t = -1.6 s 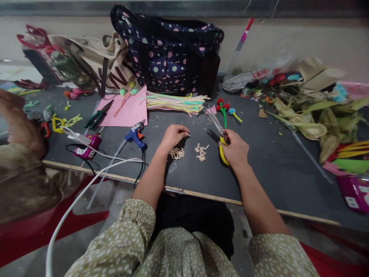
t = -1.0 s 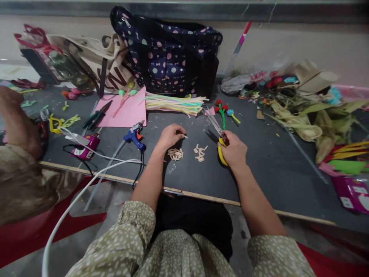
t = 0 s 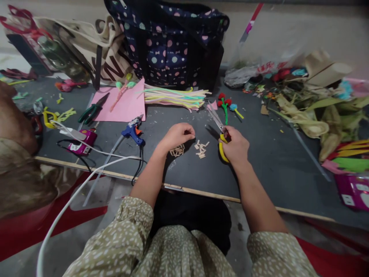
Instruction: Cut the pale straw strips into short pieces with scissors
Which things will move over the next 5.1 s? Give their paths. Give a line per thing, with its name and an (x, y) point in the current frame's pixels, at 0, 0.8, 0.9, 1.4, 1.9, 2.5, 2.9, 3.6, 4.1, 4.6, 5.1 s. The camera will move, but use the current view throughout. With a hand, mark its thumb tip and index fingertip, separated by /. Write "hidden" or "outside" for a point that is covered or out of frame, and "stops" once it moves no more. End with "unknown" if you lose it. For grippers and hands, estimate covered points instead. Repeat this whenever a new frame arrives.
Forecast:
scissors with yellow and red handles: (223, 134) (223, 135) (221, 135) (213, 138) (213, 138) (212, 138) (211, 139) (210, 140) (215, 137) (211, 138) (212, 139)
small pale straw strip: (192, 135) (199, 133) (199, 127) (189, 116) (190, 117) stops
left hand: (193, 136)/(193, 137) (199, 133)/(200, 134) (199, 128)/(199, 125) (190, 119)/(189, 114) (192, 122)/(190, 116) (193, 122)/(191, 118) stops
right hand: (221, 139)/(222, 130) (221, 139)/(221, 130) (220, 140)/(220, 130) (215, 143)/(212, 133) (214, 142)/(212, 133) (214, 142)/(210, 133) (213, 143)/(210, 135) (212, 143)/(210, 137) (214, 142)/(213, 134) (213, 143)/(211, 135) (213, 142)/(210, 136)

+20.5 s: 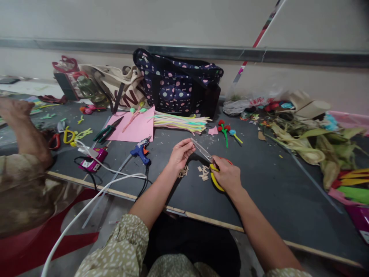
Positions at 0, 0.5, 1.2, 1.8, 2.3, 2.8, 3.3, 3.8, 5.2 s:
scissors with yellow and red handles: (211, 161) (211, 161) (214, 160) (214, 160) (213, 161) (212, 160) (214, 160) (220, 157) (215, 160)
right hand: (214, 165)/(212, 161) (215, 166)/(212, 161) (216, 165)/(214, 157) (217, 164)/(214, 157) (216, 164)/(213, 157) (216, 164)/(212, 157) (217, 165)/(214, 158) (221, 163)/(220, 157) (217, 164)/(214, 157)

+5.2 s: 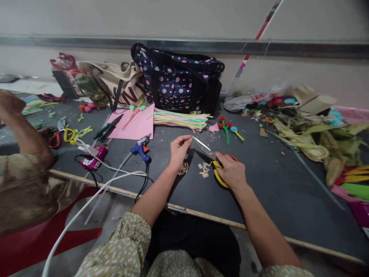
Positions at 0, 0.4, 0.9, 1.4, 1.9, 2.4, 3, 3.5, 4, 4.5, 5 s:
scissors with yellow and red handles: (215, 157) (216, 157) (223, 154) (224, 153) (224, 153) (224, 153) (223, 153) (223, 153) (223, 155) (222, 154) (217, 156)
small pale straw strip: (191, 138) (192, 139) (192, 141) (191, 161) (193, 166) (192, 170) hidden hidden hidden hidden hidden
short pale straw piece: hidden hidden hidden hidden hidden hidden hidden (202, 167) (208, 156) (199, 144) (195, 140)
left hand: (192, 139)/(192, 137) (193, 140)/(192, 138) (191, 144)/(192, 141) (190, 161)/(192, 159) (192, 166)/(194, 164) (193, 168)/(194, 167) (201, 165)/(202, 165) (201, 167)/(201, 169) (207, 158)/(209, 157) (201, 145)/(199, 145) (196, 140)/(194, 140)
right hand: (218, 161)/(215, 154) (219, 162)/(216, 154) (224, 159)/(223, 153) (225, 159)/(224, 152) (225, 159)/(223, 153) (224, 159)/(223, 152) (224, 159)/(222, 152) (223, 159)/(222, 152) (223, 160)/(222, 153) (222, 161)/(221, 152) (218, 162)/(217, 151)

